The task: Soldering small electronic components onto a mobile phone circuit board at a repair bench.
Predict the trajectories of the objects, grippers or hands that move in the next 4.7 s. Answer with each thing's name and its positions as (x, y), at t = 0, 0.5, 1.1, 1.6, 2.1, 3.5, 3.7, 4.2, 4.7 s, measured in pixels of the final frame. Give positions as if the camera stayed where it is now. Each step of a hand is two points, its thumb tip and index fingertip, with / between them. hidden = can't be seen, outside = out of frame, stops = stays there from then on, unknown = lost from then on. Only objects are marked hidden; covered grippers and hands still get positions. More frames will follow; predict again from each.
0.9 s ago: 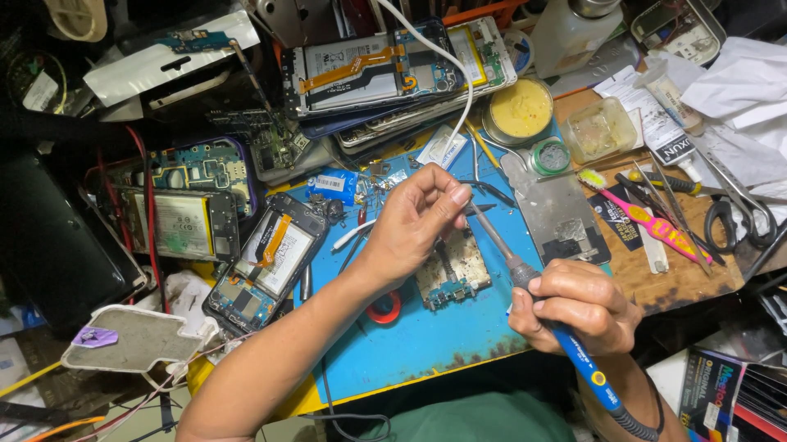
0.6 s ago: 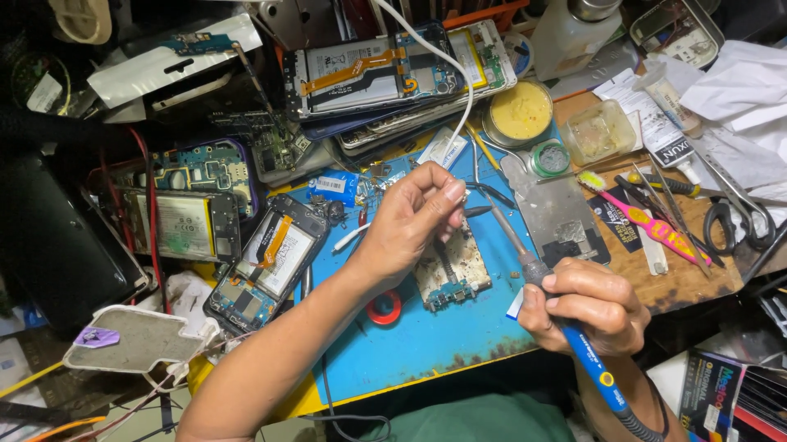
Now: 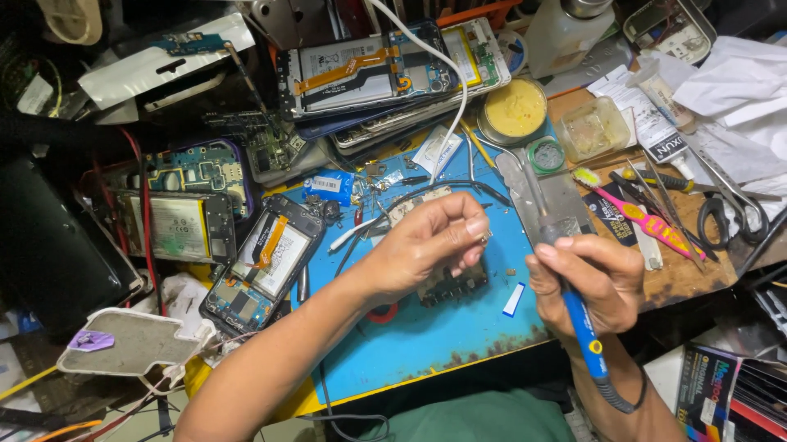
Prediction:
blue-handled soldering iron: (552, 243) (525, 249) (534, 249) (554, 271) (546, 271) (550, 265) stops
tiny metal electronic component: (487, 235) (498, 256) (511, 247) (485, 206) (475, 203) stops
left hand: (482, 224)/(481, 240) (499, 243)/(494, 259) (501, 249)/(506, 247) (476, 214)/(477, 220) (465, 202)/(468, 206) (464, 202)/(469, 200) stops
right hand: (531, 253)/(547, 257) (506, 253)/(512, 251) (513, 244)/(524, 241) (550, 281)/(582, 291) (550, 280)/(577, 289) (560, 277)/(595, 283) (563, 275)/(597, 282) (561, 275)/(594, 281) (557, 275)/(590, 282)

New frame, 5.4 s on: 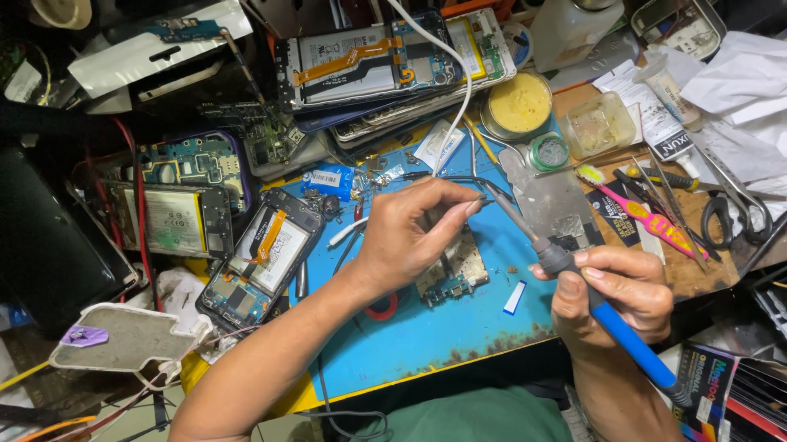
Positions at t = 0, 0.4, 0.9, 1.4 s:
blue-handled soldering iron: (556, 260) (559, 265) (563, 267) (574, 267)
right hand: (568, 276)/(601, 284) (572, 279)/(606, 285) (577, 284)/(612, 288) (588, 282)/(623, 285)

